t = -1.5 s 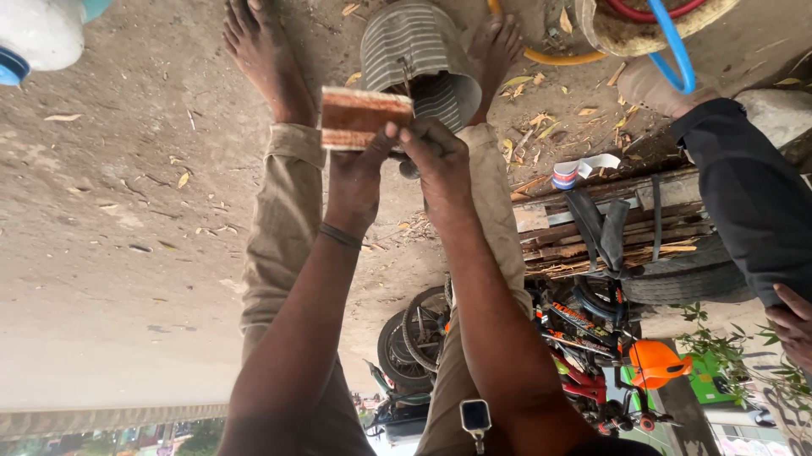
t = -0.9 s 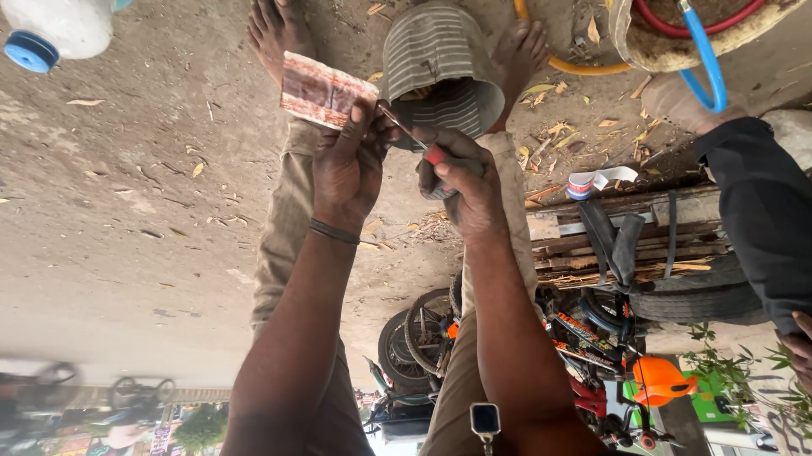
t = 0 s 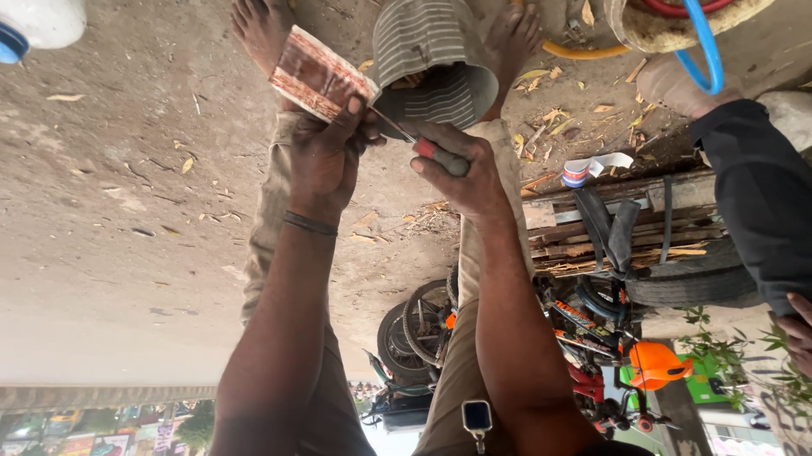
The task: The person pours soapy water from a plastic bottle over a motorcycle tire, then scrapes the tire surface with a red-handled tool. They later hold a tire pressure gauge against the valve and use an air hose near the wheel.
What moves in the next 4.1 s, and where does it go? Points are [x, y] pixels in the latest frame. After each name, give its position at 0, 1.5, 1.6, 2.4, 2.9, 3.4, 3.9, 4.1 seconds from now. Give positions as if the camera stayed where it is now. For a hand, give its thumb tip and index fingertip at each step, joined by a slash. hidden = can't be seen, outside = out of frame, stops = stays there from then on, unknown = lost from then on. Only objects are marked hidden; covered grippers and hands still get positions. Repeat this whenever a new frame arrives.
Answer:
pack of brown tire plug strips: [322, 77] [383, 95] [385, 94] [408, 102] [428, 211] hidden hidden hidden
red and grey handled plug tool: [425, 147] [489, 100] [459, 110] [476, 100] [579, 125] [417, 119] [414, 140] [424, 149]
left hand: [354, 105]/[358, 100] [420, 143]/[424, 133] [406, 130]/[410, 125] [430, 139]/[433, 145] [420, 219]/[402, 213] [406, 111]/[423, 114] [417, 132]/[422, 139] [428, 137]/[437, 147]
right hand: [414, 165]/[412, 122] [479, 109]/[488, 89] [452, 120]/[457, 102] [452, 119]/[460, 113] [554, 102]/[557, 100] [437, 145]/[431, 133] [432, 128]/[439, 122] [450, 113]/[452, 102]

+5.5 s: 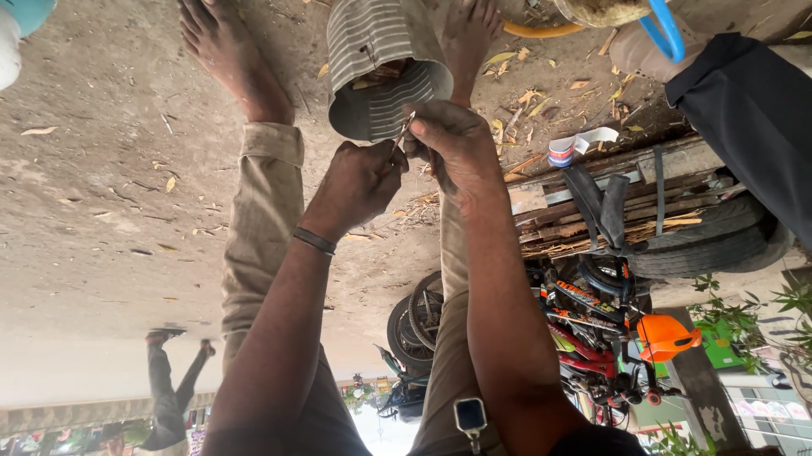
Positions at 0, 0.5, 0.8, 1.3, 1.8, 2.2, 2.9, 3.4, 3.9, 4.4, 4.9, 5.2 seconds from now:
red and grey handled plug tool: [387, 165] [378, 183] [378, 184] [384, 188] [378, 170] [379, 154] [374, 139] [373, 135] [376, 136] [376, 153] [381, 138] [359, 152]
left hand: [395, 170]/[397, 169] [394, 185]/[402, 189] [394, 185]/[398, 190] [401, 194]/[397, 197] [396, 169]/[397, 175] [388, 138]/[388, 100] [378, 133]/[383, 100] [372, 133]/[380, 101] [370, 131]/[382, 100] [376, 132]/[377, 100] [383, 134]/[385, 107] [384, 133]/[384, 120]
right hand: [417, 126]/[415, 120] [414, 132]/[409, 135] [410, 135]/[406, 134] [403, 132]/[397, 128] [415, 124]/[410, 89] [405, 130]/[405, 110] [401, 119]/[406, 105] [404, 115]/[406, 107] [401, 114]/[405, 107] [393, 123]/[399, 120] [411, 110]/[407, 103] [396, 109]/[403, 113]

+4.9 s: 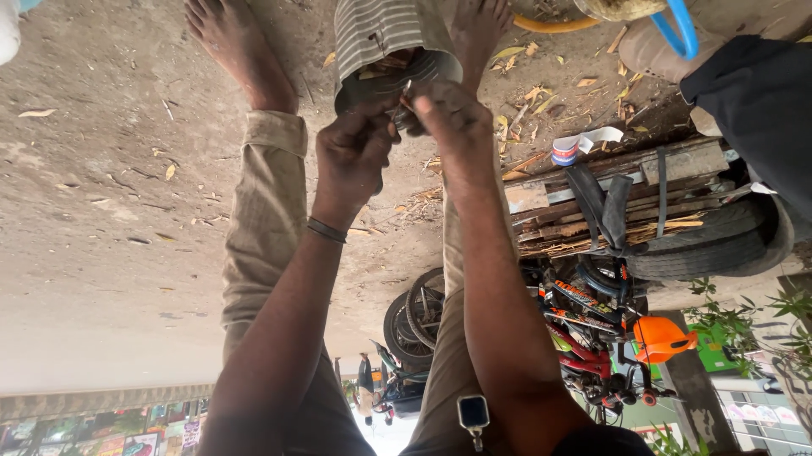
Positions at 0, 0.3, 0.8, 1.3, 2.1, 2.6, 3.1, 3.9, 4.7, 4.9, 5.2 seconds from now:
red and grey handled plug tool: [387, 129] [365, 141] [293, 181] outside [176, 94] outside hidden hidden outside outside outside
left hand: [389, 125]/[392, 97] [391, 124]/[391, 111] [359, 55]/[366, 49] [375, 21]/[376, 15] outside unknown
right hand: [419, 100]/[415, 93] [404, 99]/[410, 104] [402, 189]/[458, 144] outside [207, 165]/[88, 4] unknown

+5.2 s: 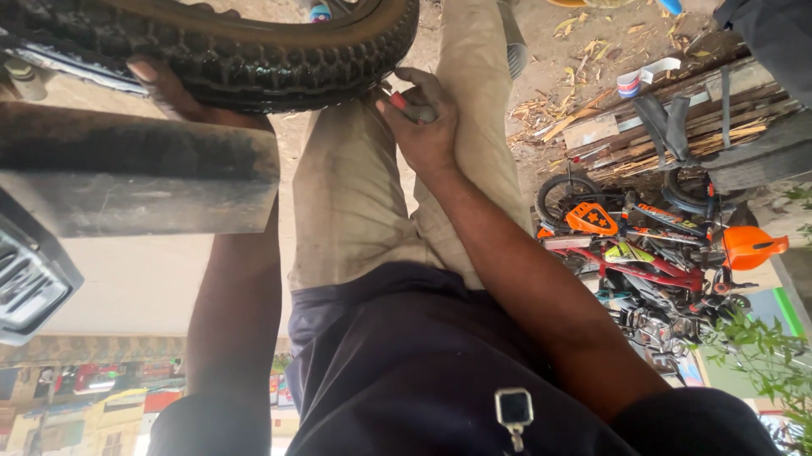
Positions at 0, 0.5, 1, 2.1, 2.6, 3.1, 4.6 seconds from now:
red and grey handled plug tool: [398, 101] [389, 98] [396, 92] [389, 81] [456, 87] [512, 91] hidden
plastic bottle of soapy water with blue cap: [320, 11] [320, 11] [320, 11] [320, 11] [320, 11] [320, 11] [507, 82]
left hand: [145, 82]/[172, 21] [140, 77]/[169, 19] [208, 129]/[138, 64] [251, 60]/outside unknown
right hand: [381, 104]/[395, 79] [373, 99]/[385, 91] [378, 97]/[389, 88] [375, 106]/[390, 90] [474, 243]/[481, 243] [493, 100]/[500, 85] [455, 147]/[479, 131]

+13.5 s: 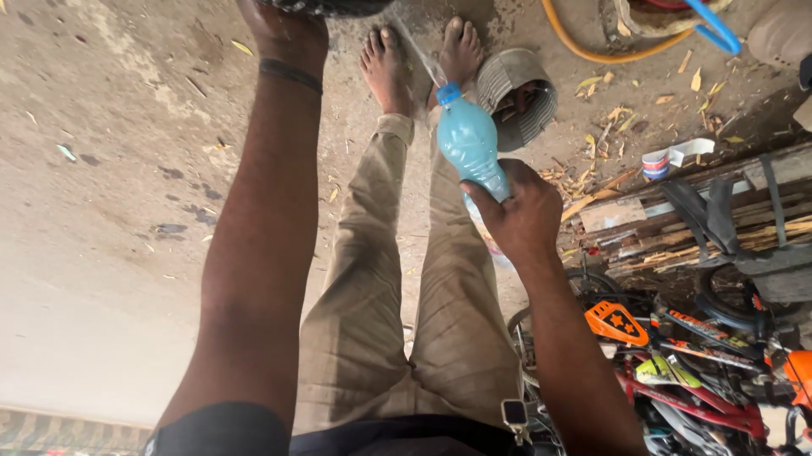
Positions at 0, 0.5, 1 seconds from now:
plastic bottle of soapy water with blue cap: [477, 167] [494, 161] [510, 193]
right hand: [461, 184]/[492, 171] [480, 194]/[513, 174] [493, 203]/[525, 176]

